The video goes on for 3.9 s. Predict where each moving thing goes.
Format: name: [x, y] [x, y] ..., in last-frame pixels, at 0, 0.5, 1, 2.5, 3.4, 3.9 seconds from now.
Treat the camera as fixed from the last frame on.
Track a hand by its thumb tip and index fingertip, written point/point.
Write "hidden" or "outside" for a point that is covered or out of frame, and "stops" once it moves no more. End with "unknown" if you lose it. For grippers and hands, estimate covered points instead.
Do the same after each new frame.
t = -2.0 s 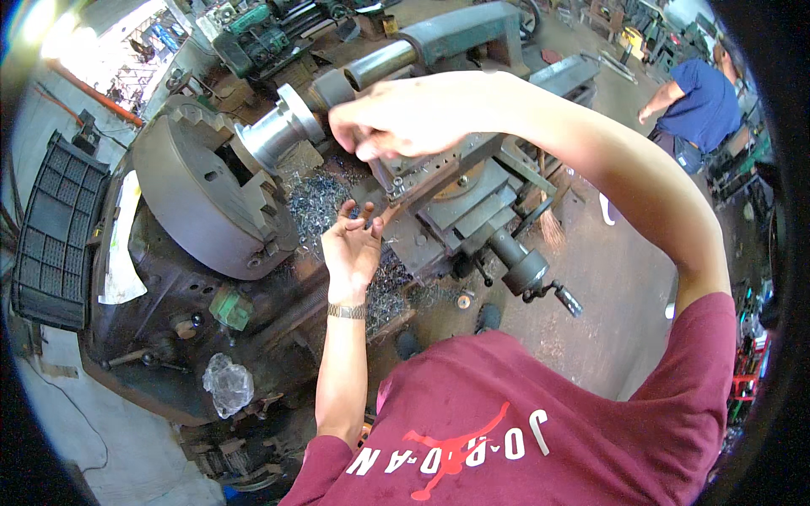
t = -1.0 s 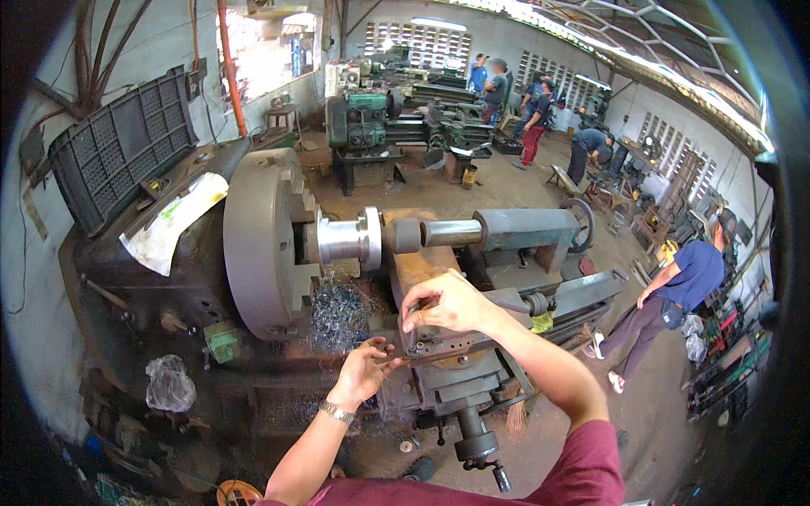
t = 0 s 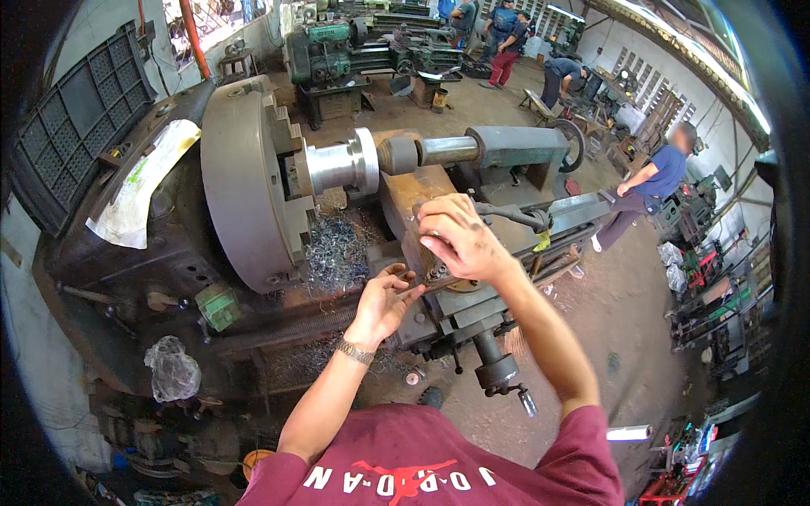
silver hex key: [421, 243] [427, 232] [447, 255] [474, 260] [442, 268] [450, 263]
left hand: [403, 283]/[402, 266] [404, 285]/[400, 270] [405, 285]/[403, 267] [404, 285]/[403, 266] [419, 292]/[428, 262] [414, 312]/[417, 283]
right hand: [427, 242]/[424, 226] [448, 243]/[457, 228] [450, 235]/[468, 236] [498, 244]/[470, 248] [447, 267]/[446, 258] [448, 269]/[451, 261]

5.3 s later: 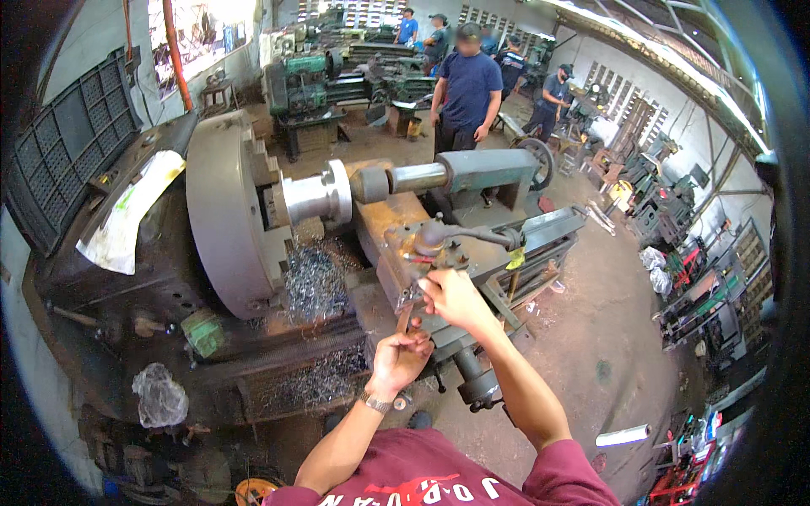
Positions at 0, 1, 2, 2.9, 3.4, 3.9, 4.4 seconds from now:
silver hex key: [416, 288] [374, 284] [439, 282] [414, 303] [325, 280] [439, 282] [440, 287]
left hand: [411, 338]/[414, 321] [393, 334]/[410, 312] [408, 350]/[412, 304] [406, 346]/[416, 311] [398, 334]/[416, 312] [414, 350]/[414, 306] [410, 352]/[414, 307]
right hand: [425, 283]/[434, 292] [356, 277]/[343, 275] [463, 285]/[458, 278] [413, 322]/[400, 325] [334, 304]/[328, 298] [464, 282]/[457, 275] [458, 294]/[453, 288]

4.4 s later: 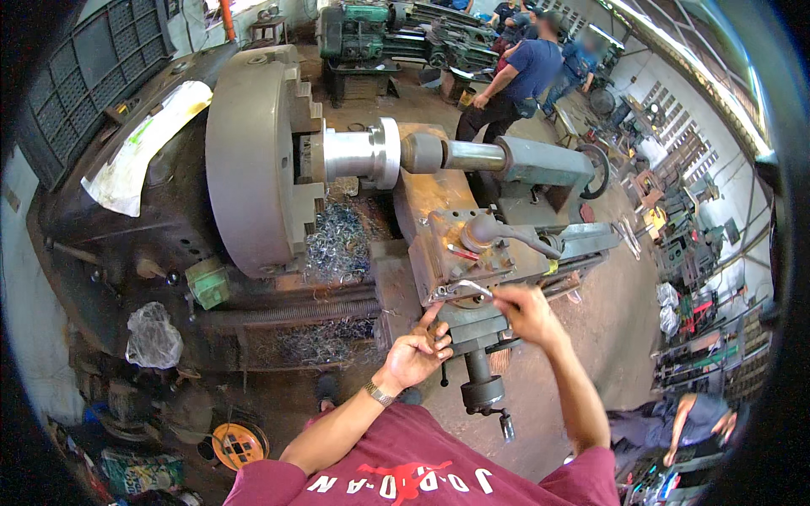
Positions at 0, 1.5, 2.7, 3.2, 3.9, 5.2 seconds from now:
silver hex key: [477, 288] [495, 303] [471, 278] [453, 305] [408, 268] [469, 294]
left hand: [428, 350]/[443, 300] [425, 349]/[441, 297] [425, 350]/[443, 298] [431, 342]/[443, 306] [414, 317]/[437, 300] [425, 349]/[443, 300]
right hand: [494, 301]/[490, 292] [513, 315]/[509, 302] [493, 283]/[485, 271] [459, 321]/[442, 328] [383, 278]/[371, 259] [476, 314]/[478, 303]

